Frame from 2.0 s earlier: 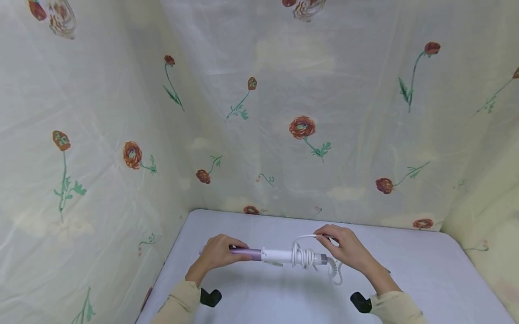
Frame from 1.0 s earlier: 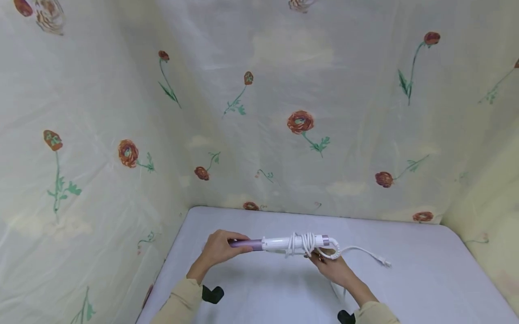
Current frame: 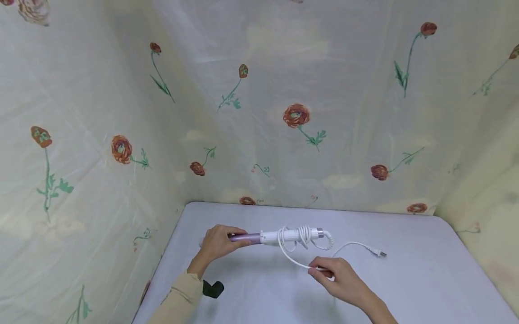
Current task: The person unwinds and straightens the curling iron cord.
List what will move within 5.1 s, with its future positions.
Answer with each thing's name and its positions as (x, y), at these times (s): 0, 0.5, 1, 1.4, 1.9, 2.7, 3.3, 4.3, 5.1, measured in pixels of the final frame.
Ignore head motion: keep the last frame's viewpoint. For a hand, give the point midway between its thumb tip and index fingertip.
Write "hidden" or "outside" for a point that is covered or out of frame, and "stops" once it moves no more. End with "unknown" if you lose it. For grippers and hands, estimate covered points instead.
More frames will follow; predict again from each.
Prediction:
white and purple curling iron with cord: (271, 238) (271, 243) (271, 248) (272, 251) (271, 243) (272, 234) (269, 228) (270, 235) (269, 238)
right hand: (315, 265) (323, 243) (323, 223) (321, 224) (316, 243) (287, 249) (295, 260) (320, 243) (321, 231)

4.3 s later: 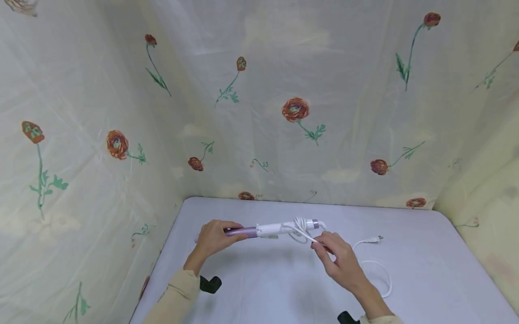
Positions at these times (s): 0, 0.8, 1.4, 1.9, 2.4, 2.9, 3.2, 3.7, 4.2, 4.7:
right hand: (319, 239) (320, 226) (293, 243) (299, 254) (319, 235) (321, 218) (322, 215) (317, 232) (311, 261) (316, 282)

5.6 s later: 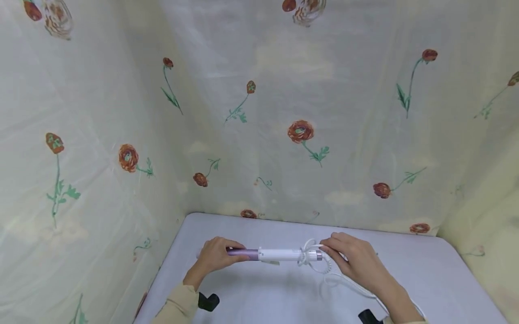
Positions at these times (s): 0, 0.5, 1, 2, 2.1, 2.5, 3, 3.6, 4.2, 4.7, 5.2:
white and purple curling iron with cord: (271, 256) (271, 272) (270, 256) (271, 242) (271, 242) (272, 244) (274, 249) (274, 256) (274, 262) (270, 258) (269, 250)
left hand: (259, 248) (258, 259) (259, 248) (259, 240) (259, 240) (259, 241) (261, 244) (262, 249) (261, 254) (258, 252) (256, 247)
right hand: (327, 244) (331, 230) (321, 259) (298, 262) (299, 262) (303, 262) (311, 250) (315, 237) (321, 227) (325, 229) (313, 253)

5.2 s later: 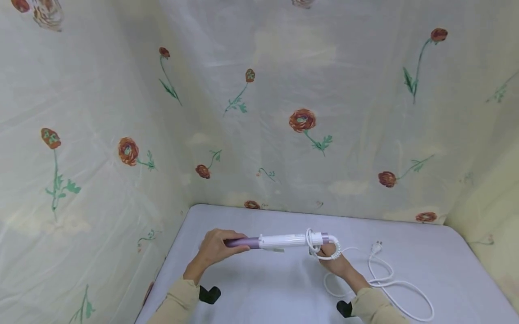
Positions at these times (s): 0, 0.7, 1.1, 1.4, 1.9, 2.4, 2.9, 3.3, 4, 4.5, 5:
white and purple curling iron with cord: (272, 241) (270, 225) (271, 229) (271, 233) (273, 245) (274, 254) (273, 251) (270, 237) (268, 222) (269, 231) (270, 248)
left hand: (258, 239) (257, 227) (258, 229) (259, 232) (261, 240) (261, 245) (260, 242) (258, 233) (256, 222) (257, 228) (257, 239)
right hand: (316, 244) (312, 265) (312, 264) (317, 249) (323, 225) (328, 210) (328, 218) (322, 247) (304, 292) (320, 245) (333, 212)

